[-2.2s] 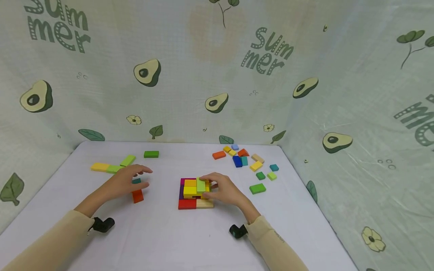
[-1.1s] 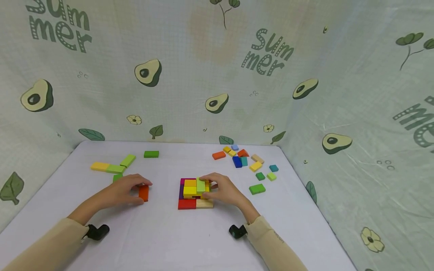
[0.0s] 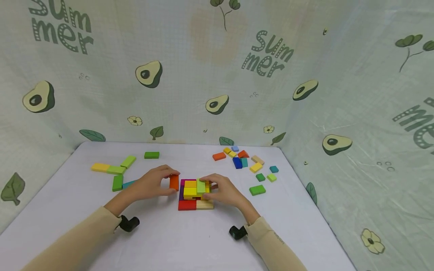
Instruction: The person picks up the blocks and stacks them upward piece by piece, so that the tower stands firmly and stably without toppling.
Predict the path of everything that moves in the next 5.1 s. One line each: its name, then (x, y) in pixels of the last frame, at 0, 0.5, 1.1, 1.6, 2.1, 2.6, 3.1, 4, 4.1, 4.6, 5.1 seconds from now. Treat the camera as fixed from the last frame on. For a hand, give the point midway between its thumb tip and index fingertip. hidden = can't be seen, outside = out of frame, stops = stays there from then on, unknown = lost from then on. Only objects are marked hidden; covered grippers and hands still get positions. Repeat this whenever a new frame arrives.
orange-red rectangular block: (174, 182) (192, 186) stops
teal rectangular block: (129, 184) (129, 184) (129, 184) (129, 184) (129, 184) (129, 184) (129, 184) (137, 185) (140, 182) (169, 176) (188, 177)
left hand: (177, 186) (194, 189) (193, 191) (194, 191) (194, 191) (192, 190) (151, 180) (136, 187) (139, 185) (169, 179) (190, 181)

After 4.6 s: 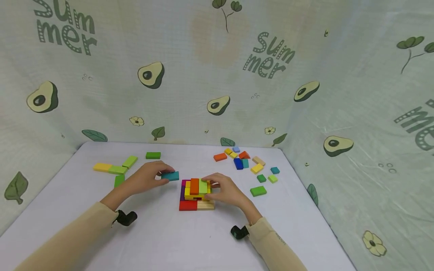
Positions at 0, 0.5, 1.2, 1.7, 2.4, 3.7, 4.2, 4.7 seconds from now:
teal rectangular block: (170, 176) (189, 177) (195, 179) (198, 179) stops
left hand: (170, 180) (191, 181) (192, 183) (193, 182) (195, 182) (190, 181) (145, 179) (125, 189)

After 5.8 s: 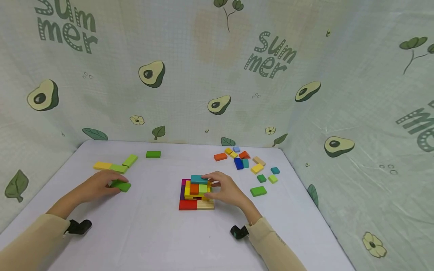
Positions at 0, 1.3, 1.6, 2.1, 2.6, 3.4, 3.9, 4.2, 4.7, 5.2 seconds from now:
green rectangular block: (121, 185) (186, 183) (192, 185) (196, 186) stops
left hand: (121, 190) (186, 188) (193, 189) (195, 188) (197, 185) (196, 187) (197, 187) (197, 187) (197, 187) (177, 172)

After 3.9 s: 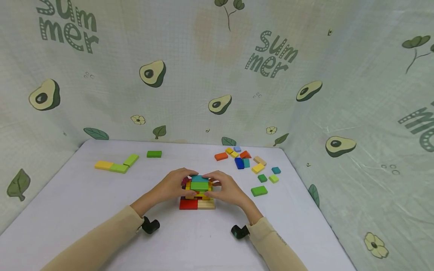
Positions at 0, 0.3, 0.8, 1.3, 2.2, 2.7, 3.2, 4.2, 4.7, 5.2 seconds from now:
green rectangular block: (155, 154) (155, 154) (155, 154) (155, 154) (155, 155) (159, 159) (174, 159) (197, 176) (199, 177) (200, 177)
left hand: (197, 187) (197, 187) (197, 187) (178, 171) (155, 156) (159, 160) (174, 162) (197, 179) stops

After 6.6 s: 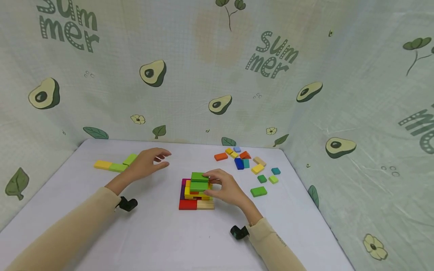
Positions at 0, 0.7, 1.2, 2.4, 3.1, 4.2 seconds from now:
lime green rectangular block: (130, 159) (131, 159) (140, 163) (192, 180) (197, 183) (199, 183)
left hand: (168, 161) (130, 159) (139, 165) (193, 184) (199, 188) (199, 189)

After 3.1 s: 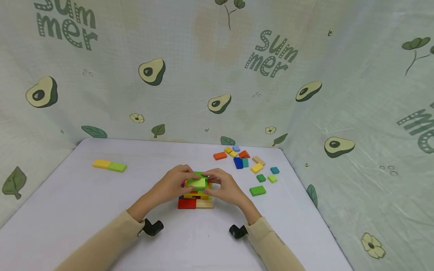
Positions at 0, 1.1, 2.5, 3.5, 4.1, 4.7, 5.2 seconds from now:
lime green rectangular block: (117, 166) (117, 166) hidden (126, 172) (168, 166) (193, 171) (196, 172)
left hand: (198, 187) (198, 188) (135, 161) (122, 175) (167, 170) (193, 174) (193, 174)

